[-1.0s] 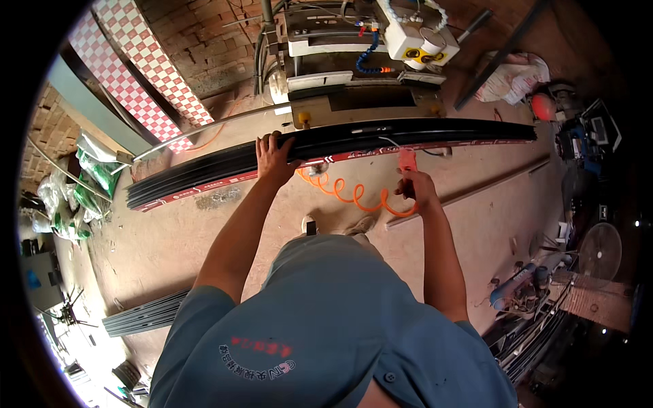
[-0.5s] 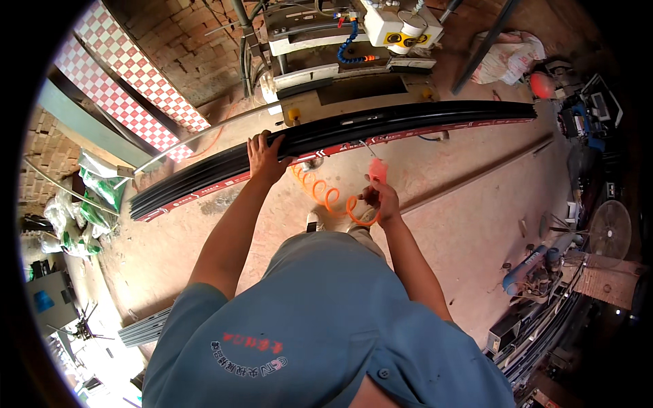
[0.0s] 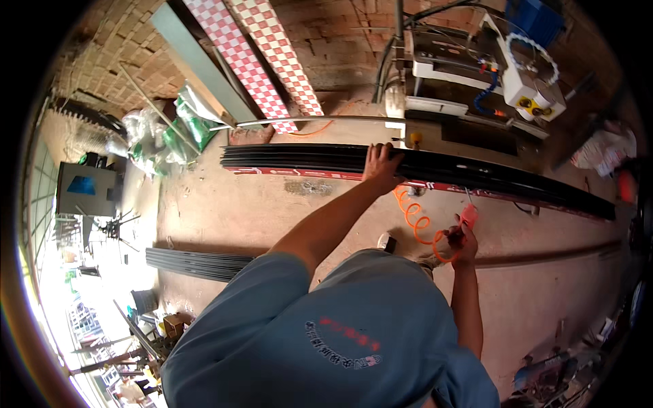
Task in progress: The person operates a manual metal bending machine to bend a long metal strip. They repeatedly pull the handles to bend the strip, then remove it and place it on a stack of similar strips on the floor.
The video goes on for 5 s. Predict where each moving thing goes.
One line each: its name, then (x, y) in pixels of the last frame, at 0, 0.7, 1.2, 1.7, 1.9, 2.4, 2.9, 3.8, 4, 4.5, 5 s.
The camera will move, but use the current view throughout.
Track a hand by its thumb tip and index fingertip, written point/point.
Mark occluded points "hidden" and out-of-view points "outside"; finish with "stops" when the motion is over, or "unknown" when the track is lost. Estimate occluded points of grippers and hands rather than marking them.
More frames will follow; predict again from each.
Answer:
red air blow gun with orange coiled hose: (468, 216) (464, 235) (514, 199) (480, 231) (474, 231) (466, 243) (446, 226) (364, 210) (378, 211) (392, 223) (398, 208)
left hand: (403, 179)/(402, 153) (401, 180)/(400, 148) (401, 180)/(400, 146) (402, 183)/(399, 149) (401, 184)/(397, 150) (402, 182)/(400, 148) (446, 235)/(443, 222) (370, 213)/(362, 206) (383, 214)/(375, 217) (389, 225)/(384, 224) (398, 214)/(384, 213)
right hand: (466, 223)/(456, 215) (461, 248)/(471, 227) (510, 214)/(511, 210) (478, 243)/(478, 247) (471, 241)/(470, 242) (465, 250)/(464, 233) (452, 244)/(454, 217) (505, 162)/(508, 154) (505, 161)/(505, 156) (504, 162)/(505, 160) (502, 158)/(501, 156)

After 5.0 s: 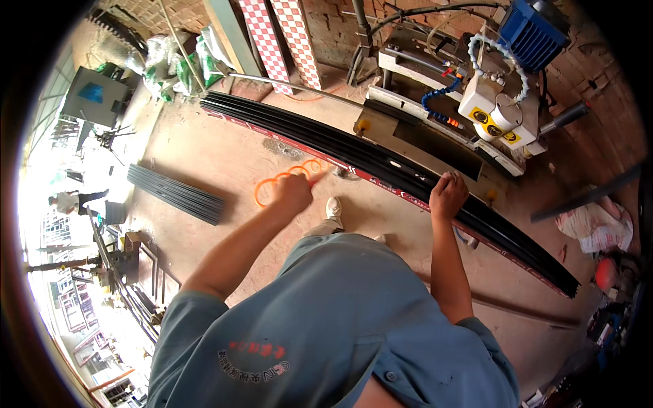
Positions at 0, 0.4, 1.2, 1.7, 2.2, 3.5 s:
red air blow gun with orange coiled hose: (312, 181) (265, 167) (247, 158) (222, 147) (214, 130) (242, 142)
left hand: (308, 185)/(299, 181) (271, 180)/(262, 183) (254, 165)/(247, 169) (225, 150)/(222, 157) (220, 134)/(217, 142) (242, 145)/(242, 151)
right hand: (448, 175)/(450, 174) (447, 175)/(449, 174) (449, 175)/(453, 175) (450, 176)/(452, 179) (454, 180)/(458, 181) (461, 183)/(465, 186)

